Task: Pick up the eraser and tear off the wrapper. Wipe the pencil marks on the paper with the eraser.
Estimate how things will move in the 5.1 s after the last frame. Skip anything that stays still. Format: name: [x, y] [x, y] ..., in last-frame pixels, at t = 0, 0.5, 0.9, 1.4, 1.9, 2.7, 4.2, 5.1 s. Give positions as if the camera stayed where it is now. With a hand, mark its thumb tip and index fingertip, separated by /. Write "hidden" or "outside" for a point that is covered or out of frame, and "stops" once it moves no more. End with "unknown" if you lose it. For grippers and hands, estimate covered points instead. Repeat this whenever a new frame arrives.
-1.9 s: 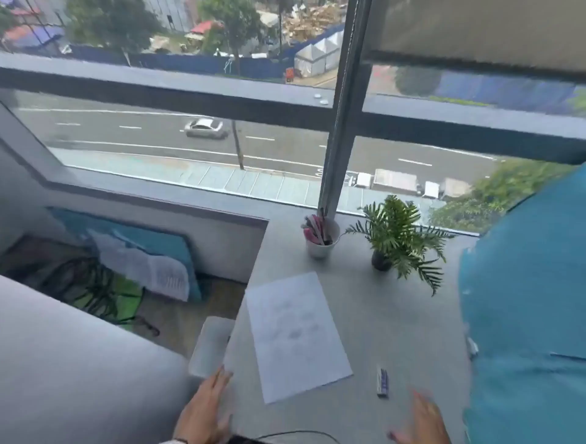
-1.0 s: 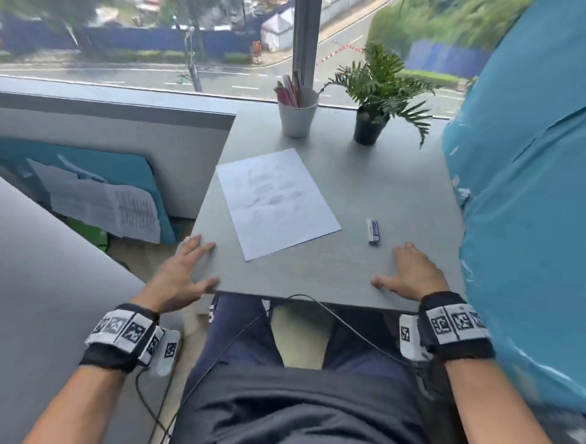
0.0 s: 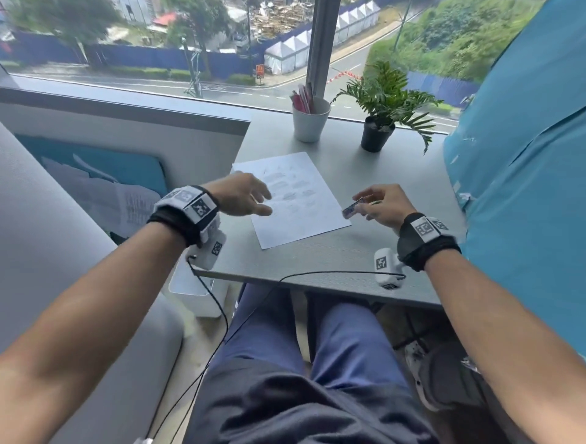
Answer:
small eraser in blue and white sleeve: [353, 210] [336, 207] [324, 210] [329, 209] [332, 194] [336, 186] [334, 192] [336, 211]
left hand: [272, 212]/[270, 202] [301, 229]/[310, 200] [307, 239]/[318, 205] [308, 247]/[323, 203] [332, 210]/[327, 202] [336, 192]/[332, 193] [329, 199]/[327, 194] [320, 252]/[325, 203]
right hand: [357, 210]/[356, 204] [336, 213]/[340, 212] [325, 212]/[328, 213] [328, 213]/[336, 214] [331, 197]/[341, 188] [333, 188]/[337, 190] [346, 188]/[351, 191] [326, 215]/[329, 214]

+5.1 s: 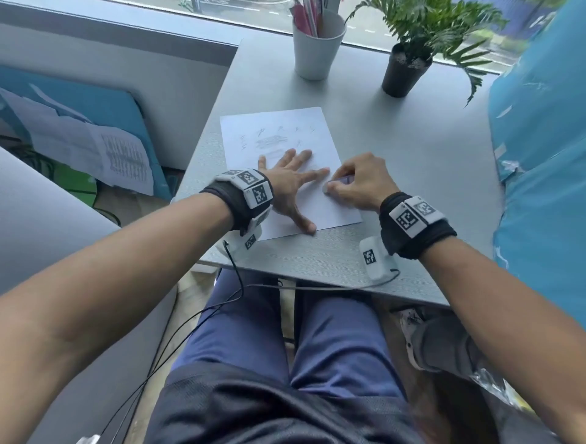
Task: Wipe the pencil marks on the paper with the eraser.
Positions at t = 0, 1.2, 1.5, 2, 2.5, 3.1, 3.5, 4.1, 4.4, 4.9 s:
small eraser in blue and white sleeve: [339, 181] [342, 176] [346, 173] [347, 180] [318, 206] [333, 191] [321, 200] [322, 206] [338, 184] [333, 182]
left hand: [314, 235]/[327, 168] [298, 240]/[329, 169] [297, 243]/[329, 170] [298, 243]/[330, 169] [300, 244]/[328, 170] [307, 244]/[328, 167] [299, 245]/[322, 173] [304, 247]/[322, 171] [301, 251]/[323, 173] [299, 234]/[321, 165]
right hand: [325, 187]/[330, 185] [328, 179]/[332, 178] [331, 180]/[335, 178] [333, 186]/[337, 183] [310, 212]/[313, 208] [320, 203]/[323, 198] [313, 206]/[312, 203] [314, 212]/[313, 209] [330, 189]/[332, 186] [323, 189]/[325, 185]

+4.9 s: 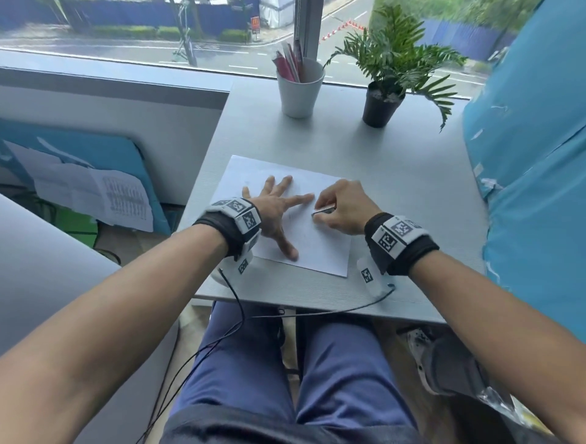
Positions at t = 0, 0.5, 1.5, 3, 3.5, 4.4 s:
left hand: [296, 262]/[312, 194] [310, 253]/[301, 185] [312, 261]/[321, 200] [301, 247]/[317, 198] [310, 249]/[318, 196] [310, 261]/[319, 195]

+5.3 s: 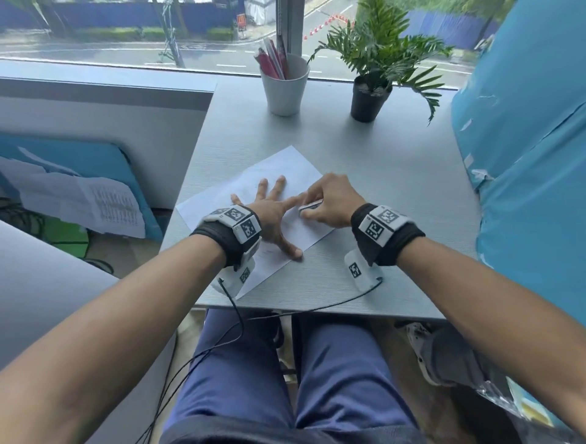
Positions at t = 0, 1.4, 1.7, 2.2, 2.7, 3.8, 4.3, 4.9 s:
small eraser in blue and white sleeve: [310, 205] [317, 188] [328, 193] [328, 198] [304, 205] [304, 218] [297, 214] [301, 201]
left hand: [301, 263]/[305, 195] [296, 266]/[295, 189] [274, 236]/[277, 185] [290, 229]/[288, 191] [301, 253]/[288, 187] [304, 252]/[294, 187] [305, 253]/[291, 185] [307, 253]/[287, 184]
right hand: [303, 211]/[306, 208] [308, 195]/[311, 194] [317, 199]/[322, 195] [316, 205]/[322, 202] [298, 214]/[296, 211] [299, 226]/[296, 224] [295, 218]/[292, 216] [294, 210]/[293, 206]

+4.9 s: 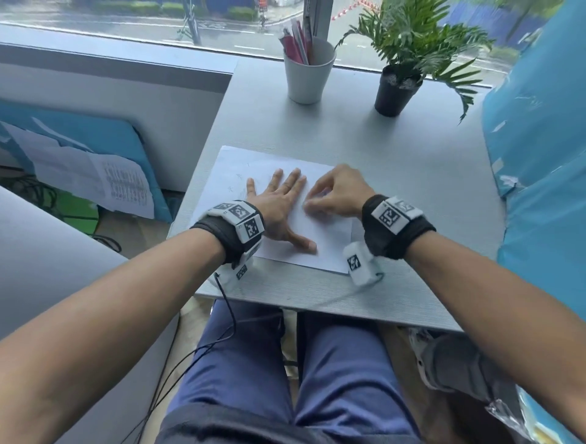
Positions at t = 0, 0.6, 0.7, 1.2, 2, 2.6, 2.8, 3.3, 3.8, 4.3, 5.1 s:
small eraser in blue and white sleeve: [317, 196] [318, 186] [311, 197] [338, 183] [321, 193] [318, 198] [326, 188] [329, 192] [322, 216] [319, 215] [328, 212]
white paper sheet with pencil marks: [277, 208] [275, 208] [276, 207] [275, 212] [297, 201] stops
left hand: [319, 251]/[302, 177] [317, 252]/[300, 176] [318, 252]/[302, 175] [300, 247]/[304, 179] [311, 254]/[311, 180] [309, 255]/[309, 180] [310, 255]/[311, 181] [310, 259]/[319, 185] [308, 259]/[320, 186] [303, 260]/[323, 187] [291, 262]/[324, 189]
right hand: [308, 205]/[307, 200] [308, 198]/[306, 194] [303, 205]/[302, 200] [327, 192]/[327, 188] [310, 205]/[311, 200] [306, 212]/[307, 206] [313, 200]/[314, 196] [316, 203]/[319, 199] [314, 226]/[314, 220] [311, 226]/[311, 219] [321, 222]/[322, 216]

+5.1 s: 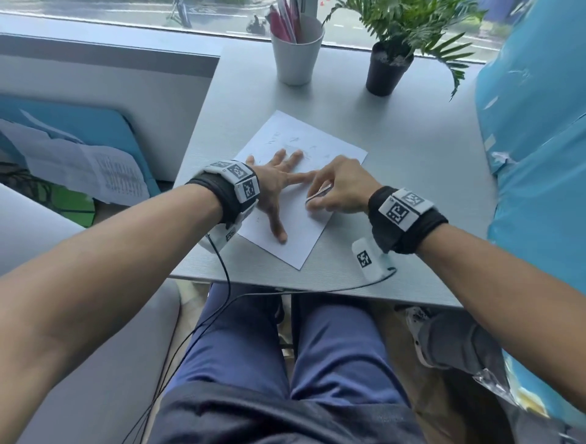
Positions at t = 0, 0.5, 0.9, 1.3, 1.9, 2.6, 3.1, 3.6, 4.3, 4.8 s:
small eraser in blue and white sleeve: [319, 193] [326, 186] [316, 201] [344, 165] [342, 170] [318, 203] [340, 169] [315, 188] [322, 167] [317, 166]
left hand: [283, 244]/[315, 171] [283, 245]/[316, 170] [282, 245]/[316, 170] [311, 233]/[321, 167] [305, 238]/[323, 168] [300, 238]/[323, 168] [314, 226]/[323, 169] [312, 226]/[317, 159] [310, 228]/[312, 157] [312, 228]/[312, 157]
right hand: [312, 204]/[312, 198] [314, 199]/[317, 193] [311, 210]/[313, 205] [335, 172]/[336, 170] [332, 180]/[334, 175] [315, 210]/[313, 207] [337, 178]/[335, 178] [314, 194]/[317, 192] [316, 180]/[323, 178] [311, 177]/[320, 176]

